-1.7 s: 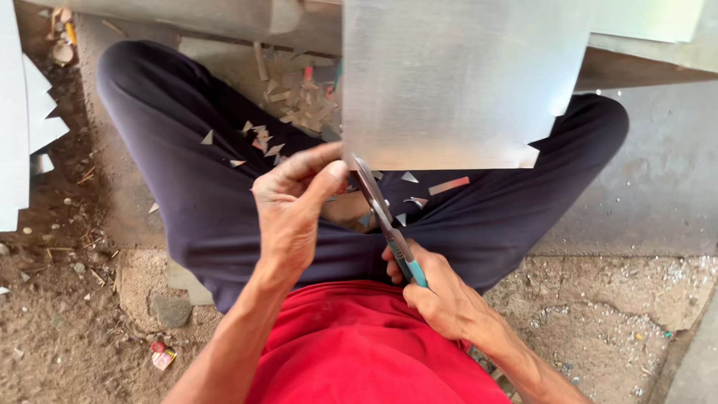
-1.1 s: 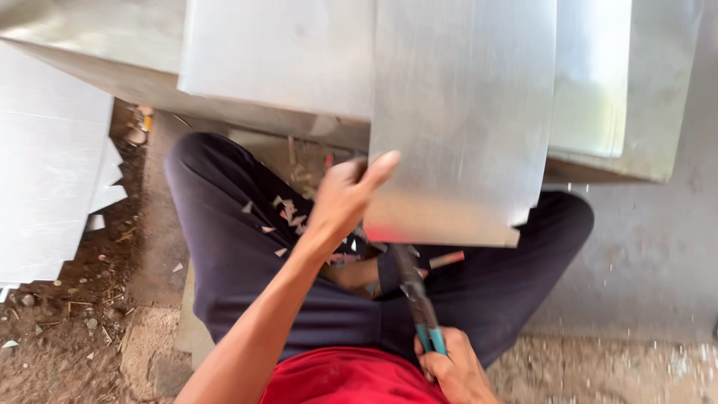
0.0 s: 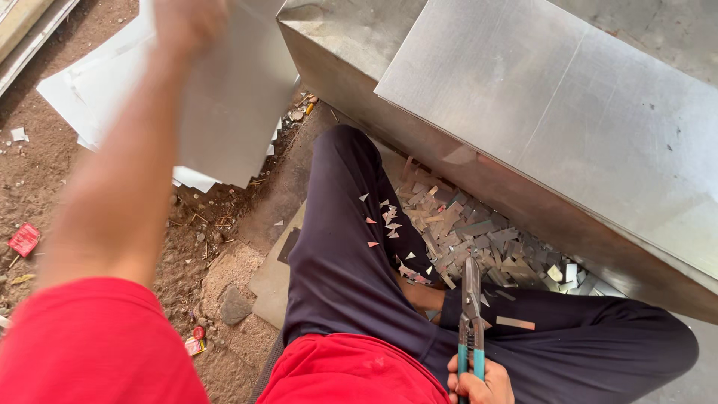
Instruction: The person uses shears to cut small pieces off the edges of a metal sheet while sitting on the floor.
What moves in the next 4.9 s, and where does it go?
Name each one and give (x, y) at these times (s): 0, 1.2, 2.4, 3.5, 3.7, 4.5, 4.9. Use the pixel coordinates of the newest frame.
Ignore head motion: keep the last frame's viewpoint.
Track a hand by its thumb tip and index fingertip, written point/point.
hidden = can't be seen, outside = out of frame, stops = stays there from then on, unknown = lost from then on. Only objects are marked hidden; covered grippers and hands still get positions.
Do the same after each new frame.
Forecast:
metal shears with teal handles: (471, 318) (467, 324) (459, 302) (500, 322) (493, 322) (497, 347) (513, 361)
silver metal sheet: (236, 84) (303, 118) stops
silver metal sheet: (561, 107) (561, 107) (542, 169) (531, 192) (530, 192) (496, 169) (515, 166)
left hand: (259, 27)/(231, 3) (393, 81)/(387, 96) (462, 185)/(438, 216) (505, 257)/(507, 257) (509, 256)/(509, 258) (505, 261)/(499, 255) (445, 249)/(447, 235)
right hand: (465, 376)/(452, 369) (459, 377)/(451, 366) (442, 349)/(436, 343) (455, 370)/(460, 324) (451, 357)/(446, 347) (465, 393)/(460, 389) (475, 403)/(467, 388)

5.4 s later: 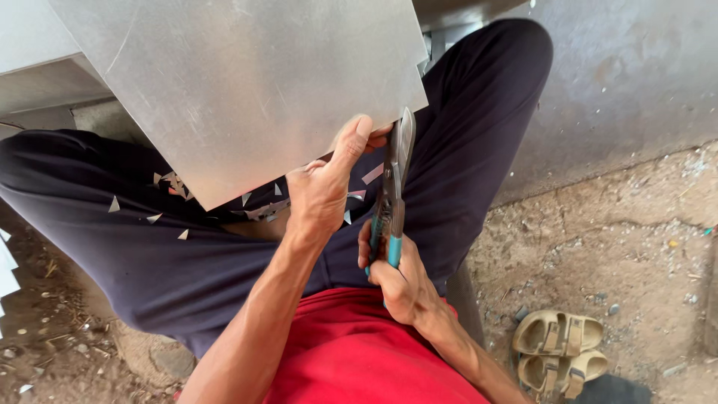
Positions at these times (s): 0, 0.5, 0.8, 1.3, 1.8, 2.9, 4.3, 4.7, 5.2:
metal shears with teal handles: (394, 189) (395, 186) (375, 196) (274, 182) (289, 180) (422, 204) (387, 225) (379, 192) (310, 196)
silver metal sheet: (247, 67) (267, 76) (234, 65) (45, 94) (64, 97) (184, 73) outside outside (136, 17)
left hand: (363, 130)/(370, 120) (368, 132)/(371, 127) (297, 121)/(315, 114) (140, 214)/(89, 172) (162, 219)/(141, 176) (97, 161)/(94, 146) (416, 98)/(417, 129) (72, 175)/(82, 165) (168, 217)/(156, 196)
right hand: (378, 270)/(364, 247) (380, 259)/(367, 246) (374, 280)/(354, 259) (331, 236)/(302, 207) (335, 213)/(333, 208) (432, 262)/(422, 260) (405, 270)/(402, 270) (411, 246)/(402, 244) (367, 243)/(341, 221)

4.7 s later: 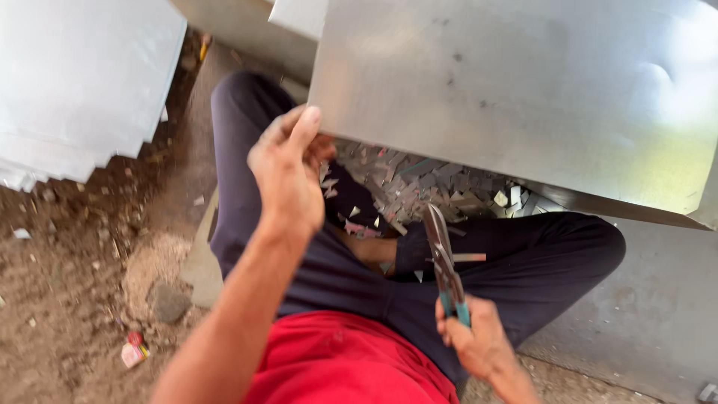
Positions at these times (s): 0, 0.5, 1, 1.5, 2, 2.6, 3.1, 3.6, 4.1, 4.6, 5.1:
metal shears with teal handles: (444, 267) (414, 236) (428, 222) (477, 290) (429, 251) (421, 250) (474, 290) (473, 268) (471, 266) (444, 280) (424, 231)
silver metal sheet: (516, 90) (467, 87) (461, 79) (466, 108) (493, 143) (493, 156) (440, 116) (450, 128) (448, 131) (467, 117) (452, 113)
left hand: (321, 121)/(325, 119) (336, 184)/(332, 165) (333, 159)/(315, 144) (449, 159)/(453, 163) (406, 177)/(412, 176) (416, 106)/(394, 138) (497, 200)/(488, 198) (508, 208)/(498, 203) (510, 209)/(500, 202) (402, 143)/(395, 126) (394, 178)/(377, 120)
right hand: (447, 323)/(438, 318) (447, 294)/(423, 267) (468, 262)/(465, 265) (478, 344)/(469, 343) (418, 319)/(403, 294) (413, 306)/(405, 303) (443, 336)/(431, 305) (440, 319)/(433, 293) (440, 314)/(429, 300) (444, 344)/(428, 312) (432, 296)/(410, 252)

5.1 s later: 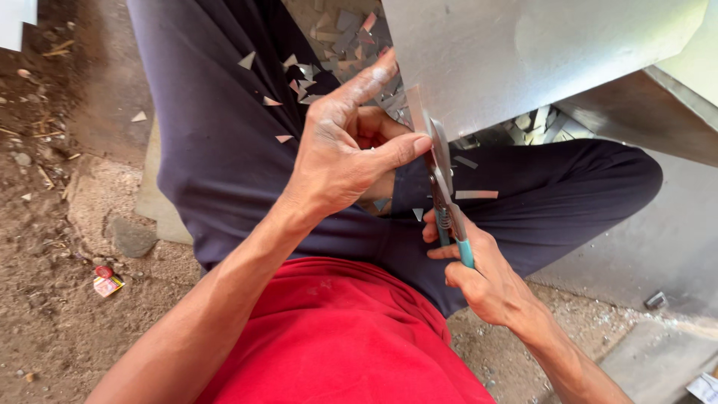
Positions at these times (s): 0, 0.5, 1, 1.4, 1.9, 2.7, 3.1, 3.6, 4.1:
metal shears with teal handles: (445, 196) (444, 190) (433, 193) (489, 265) (507, 229) (512, 222) (489, 238) (488, 221) (470, 249)
silver metal sheet: (522, 47) (529, 48) (524, 52) (498, 51) (538, 34) (516, 47) (503, 58) (485, 63) (477, 50)
left hand: (424, 143)/(399, 50) (424, 149)/(399, 50) (395, 154)/(399, 92) (435, 121)/(438, 112) (593, 173)/(569, 165) (582, 183)/(555, 170) (549, 177)/(527, 171) (543, 178)/(532, 170) (553, 186)/(536, 156)
right hand: (454, 276)/(426, 218) (448, 248)/(438, 237) (451, 264)/(448, 255) (460, 315)/(451, 309) (467, 283)/(456, 237) (464, 268)/(454, 251) (460, 299)/(442, 256) (456, 288)/(443, 250) (456, 307)/(442, 296)

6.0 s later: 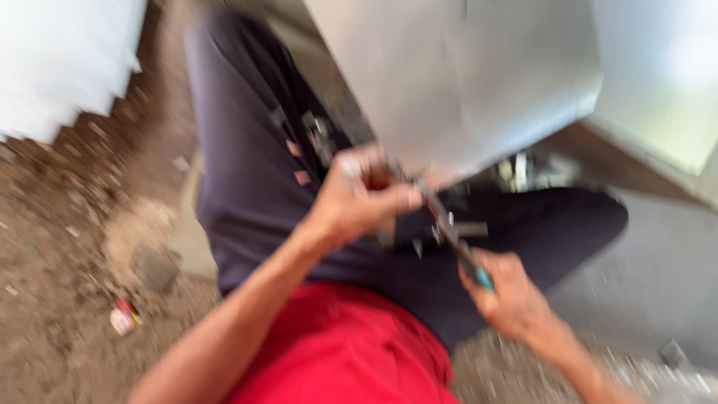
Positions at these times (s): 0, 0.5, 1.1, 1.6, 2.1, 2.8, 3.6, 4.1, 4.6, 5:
metal shears with teal handles: (449, 232) (437, 222) (428, 214) (453, 231) (413, 191) (434, 184) (447, 231) (437, 198) (453, 235) (485, 240)
silver metal sheet: (460, 67) outside outside stops
silver metal sheet: (662, 79) (662, 79) (662, 79) (554, 3) outside outside (500, 84) (505, 87) (480, 86) (435, 59)
left hand: (413, 199)/(419, 170) outside/(261, 4) outside (342, 70)/(322, 64) (304, 116)/(302, 100) (321, 24)/(315, 35) (390, 123)/(396, 125) (387, 117)/(391, 113) (438, 73)/(418, 121) (543, 159)/(532, 163)

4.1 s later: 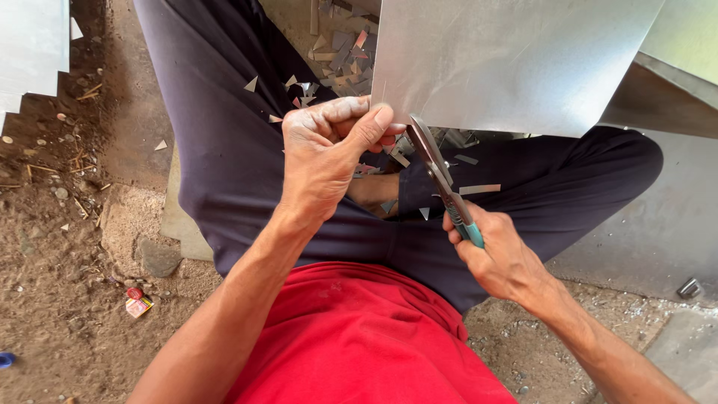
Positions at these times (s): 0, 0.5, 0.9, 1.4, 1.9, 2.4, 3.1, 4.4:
metal shears with teal handles: (445, 185) (465, 221) (499, 222) (499, 221) (463, 244) (447, 180) (445, 216) (465, 234)
silver metal sheet: (510, 58) (526, 57) (516, 46) (510, 58) (496, 61) (466, 21) (467, 36) (530, 19)
left hand: (386, 115)/(390, 108) (438, 60)/(420, 114) (558, 138)/(545, 140) (545, 145)/(530, 139) (438, 74)/(431, 76) (404, 133)/(388, 58) (425, 150)/(405, 98) (382, 139)/(375, 112)
right hand: (464, 243)/(454, 230) (478, 283)/(457, 261) (466, 286)/(450, 257) (469, 278)/(454, 261) (462, 307)/(439, 270) (471, 255)/(435, 202) (460, 274)/(454, 271) (452, 283)/(440, 281)

